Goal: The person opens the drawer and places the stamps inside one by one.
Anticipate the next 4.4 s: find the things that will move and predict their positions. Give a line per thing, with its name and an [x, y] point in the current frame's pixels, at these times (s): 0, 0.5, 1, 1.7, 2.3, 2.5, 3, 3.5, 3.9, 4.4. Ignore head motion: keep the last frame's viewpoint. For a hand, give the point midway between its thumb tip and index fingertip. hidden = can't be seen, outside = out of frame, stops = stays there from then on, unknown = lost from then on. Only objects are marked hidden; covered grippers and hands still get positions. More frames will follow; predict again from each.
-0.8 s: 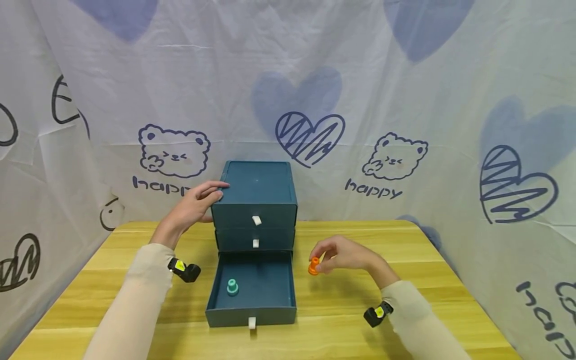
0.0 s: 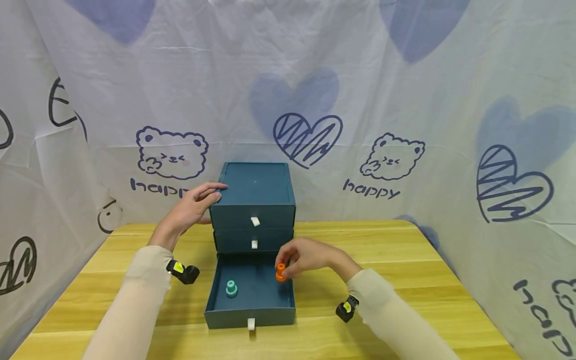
orange stamp: [281, 273] [270, 276] [262, 283] [263, 289] stops
right hand: [279, 268] [269, 271] [262, 275] [266, 273] [262, 296] [261, 304] [257, 326] [250, 325] [248, 325] [249, 311]

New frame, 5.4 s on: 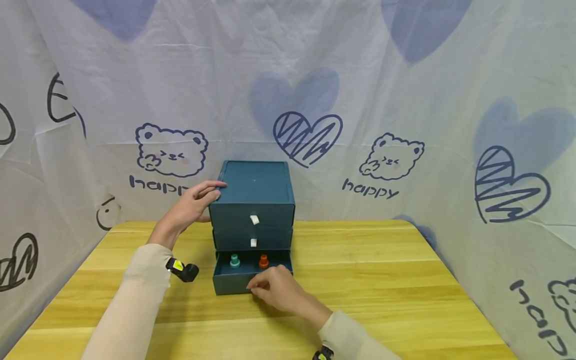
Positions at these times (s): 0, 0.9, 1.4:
dark teal drawer with white pull tab: [252, 272] [253, 264] [253, 259]
right hand: [250, 284] [250, 270] [250, 263]

